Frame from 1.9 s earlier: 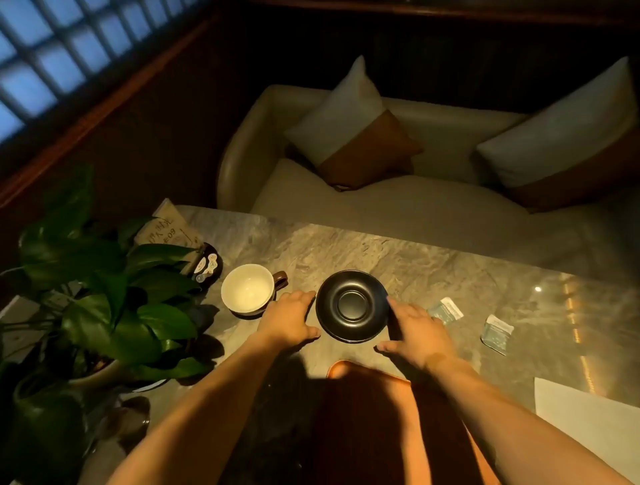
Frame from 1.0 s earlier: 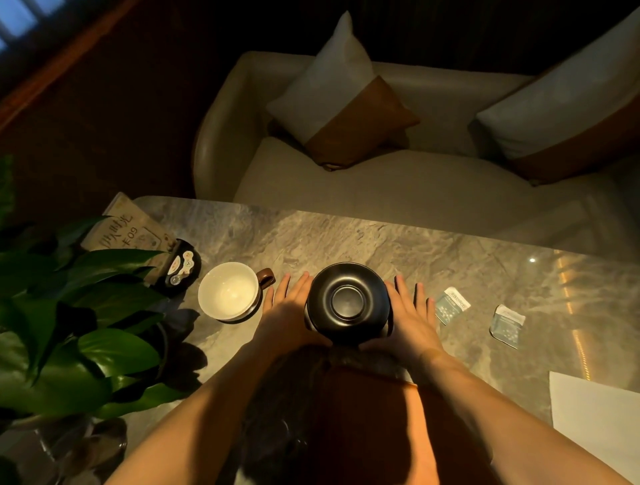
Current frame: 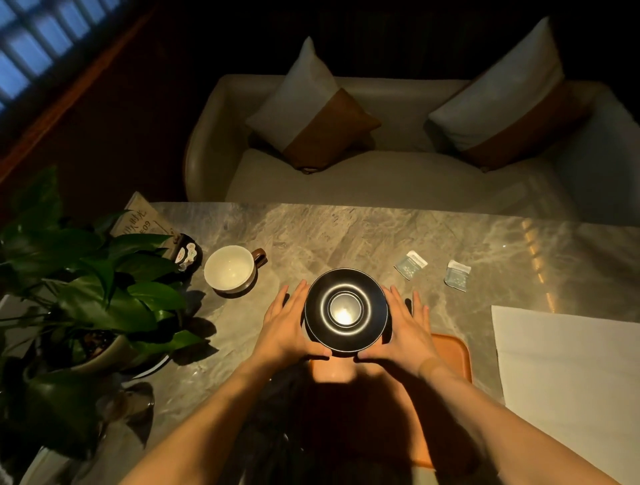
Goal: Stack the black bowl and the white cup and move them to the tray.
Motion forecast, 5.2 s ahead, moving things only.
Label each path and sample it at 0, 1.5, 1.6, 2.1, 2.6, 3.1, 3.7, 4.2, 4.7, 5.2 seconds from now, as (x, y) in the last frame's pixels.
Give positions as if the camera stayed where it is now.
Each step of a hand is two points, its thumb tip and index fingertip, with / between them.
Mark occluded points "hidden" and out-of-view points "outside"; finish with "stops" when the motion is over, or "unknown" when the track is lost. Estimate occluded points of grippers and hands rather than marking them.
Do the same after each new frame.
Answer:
black saucer-like bowl: (346, 310) (350, 380) stops
white cup with brown handle: (231, 270) (231, 270) (231, 270) (231, 270) (231, 270) (231, 270) (232, 269) (239, 278) (277, 305) (319, 339)
left hand: (337, 358)/(310, 282) (338, 427)/(312, 350) (339, 428)/(312, 349) (304, 401)/(292, 352) (251, 341)/(240, 325) (235, 300)/(205, 279) (241, 292)/(214, 263) (249, 302)/(225, 269) (282, 336)/(261, 291) (318, 377)/(304, 316)
right hand: (355, 359)/(382, 284) (357, 436)/(388, 356) (358, 436)/(388, 356) (372, 392)/(387, 356) (321, 326)/(327, 314) (282, 282)/(281, 264) (263, 256)/(257, 249) (272, 267)/(269, 263) (312, 297)/(308, 291) (357, 344)/(355, 331)

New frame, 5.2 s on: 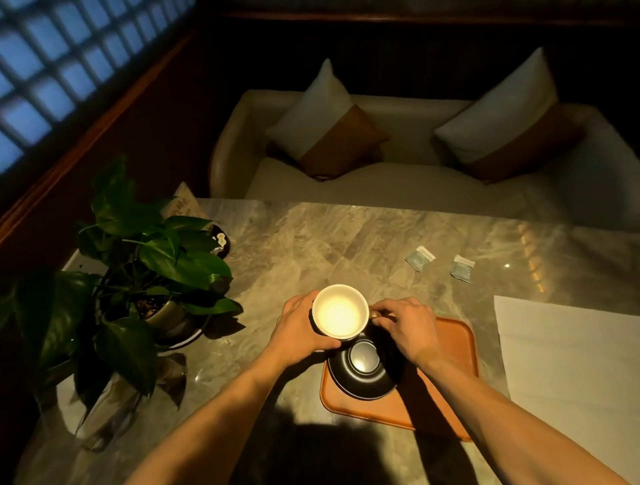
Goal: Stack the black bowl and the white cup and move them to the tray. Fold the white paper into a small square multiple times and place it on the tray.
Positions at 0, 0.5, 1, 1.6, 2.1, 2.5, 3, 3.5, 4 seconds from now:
white cup with brown handle: (340, 312) (366, 339) (365, 349) (368, 350) (363, 349) stops
left hand: (340, 343)/(327, 292) (362, 371)/(355, 313) (357, 381)/(352, 322) (360, 380)/(354, 322) (355, 380)/(350, 323) (362, 362)/(353, 316) (457, 371)/(442, 335) (558, 411)/(528, 372) (579, 472)/(553, 450)
right hand: (373, 317)/(371, 306) (402, 351)/(401, 340) (401, 362)/(399, 352) (401, 363)/(399, 351) (398, 360)/(396, 347) (407, 361)/(415, 342) (516, 390)/(514, 380) (632, 429)/(612, 405) outside

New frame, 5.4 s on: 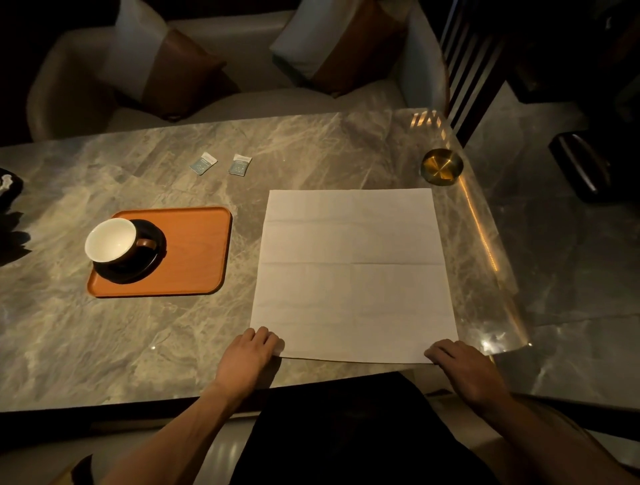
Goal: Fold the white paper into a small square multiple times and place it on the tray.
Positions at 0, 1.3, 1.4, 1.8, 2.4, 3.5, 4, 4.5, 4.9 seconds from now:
white paper sheet: (353, 268) (352, 259) (353, 255) (351, 250) (352, 251) (354, 254) (353, 248) stops
left hand: (259, 369)/(269, 353) (263, 259)/(266, 262) (263, 250)/(267, 251) (267, 209)/(270, 210) (272, 193)/(274, 195) (275, 193)/(262, 196) (327, 229)/(325, 217) (322, 246)/(318, 225) (299, 246)/(294, 226)
right hand: (444, 366)/(429, 359) (436, 260)/(436, 258) (436, 249)/(436, 247) (429, 207)/(426, 206) (415, 192)/(414, 194) (426, 195)/(427, 195) (364, 238)/(368, 222) (374, 250)/(386, 229) (405, 250)/(421, 234)

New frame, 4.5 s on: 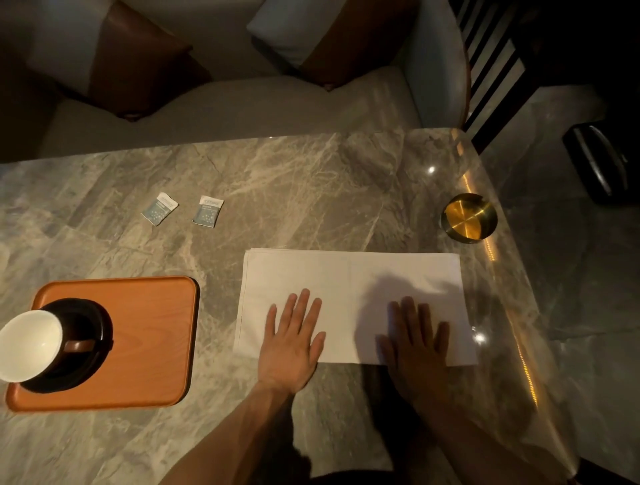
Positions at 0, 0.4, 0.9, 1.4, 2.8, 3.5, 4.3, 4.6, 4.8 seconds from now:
white paper sheet: (353, 307) (353, 307) (355, 306) (353, 306) (418, 307) (410, 307) stops
left hand: (318, 331)/(311, 299) (287, 334)/(281, 301) (262, 317)/(237, 299) (250, 295)/(247, 298) (458, 301)/(452, 301) (478, 319)/(455, 309) (400, 310)/(396, 284) (392, 313)/(379, 278) (392, 313)/(377, 277)
right hand: (384, 339)/(399, 306) (424, 341)/(443, 313) (468, 356)/(487, 327) (448, 377)/(484, 324) (449, 382)/(483, 327) (446, 381)/(477, 326) (408, 311)/(408, 284) (420, 314)/(436, 281) (432, 315)/(448, 282)

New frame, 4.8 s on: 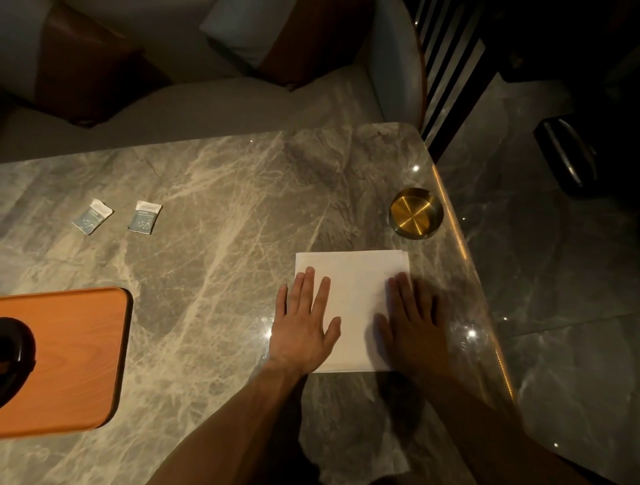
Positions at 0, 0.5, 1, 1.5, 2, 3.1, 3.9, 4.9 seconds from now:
white paper sheet: (354, 310) (355, 312) (356, 312) (355, 312) (356, 322) (355, 341) (349, 341) (329, 334)
left hand: (336, 315)/(322, 278) (314, 275)/(315, 248) (311, 271)/(307, 243) (308, 265)/(304, 255) (306, 282)/(302, 274) (301, 364)/(296, 354) (312, 345)/(299, 305) (283, 324)/(275, 316)
right hand: (378, 315)/(395, 280) (374, 277)/(378, 251) (380, 281)/(384, 243) (389, 265)/(385, 251) (399, 279)/(395, 277) (408, 365)/(405, 353) (390, 352)/(396, 306) (357, 358)/(380, 305)

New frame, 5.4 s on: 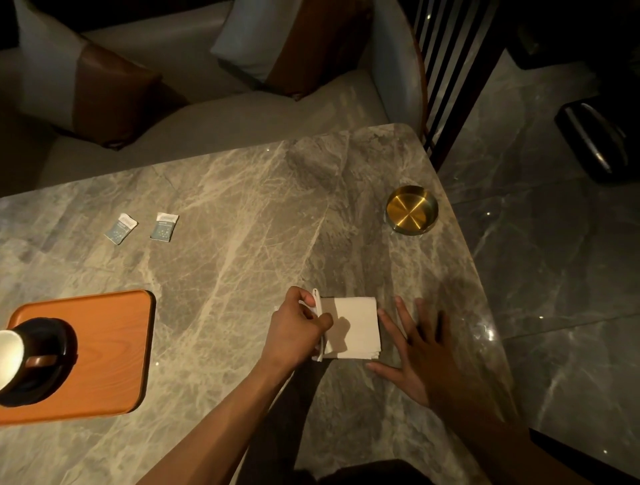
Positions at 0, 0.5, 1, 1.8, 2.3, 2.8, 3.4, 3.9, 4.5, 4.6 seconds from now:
white paper sheet: (346, 327) (355, 326) (351, 326) (352, 325) (349, 328) (352, 329) (360, 331) (352, 327) (347, 326) (347, 326)
left hand: (327, 315)/(314, 306) (363, 318)/(348, 307) (372, 323)/(363, 307) (357, 319)/(355, 287) (354, 294)/(357, 297) (360, 294)/(361, 293) (359, 299)/(356, 297) (340, 342)/(339, 308) (339, 340)/(333, 304) (339, 339)/(332, 303)
right hand: (370, 365)/(384, 310) (370, 362)/(383, 310) (368, 363)/(382, 311) (375, 368)/(383, 315) (375, 367)/(381, 316) (374, 368)/(379, 317) (352, 343)/(365, 295) (344, 345)/(361, 298) (351, 339)/(361, 298) (353, 340)/(360, 299)

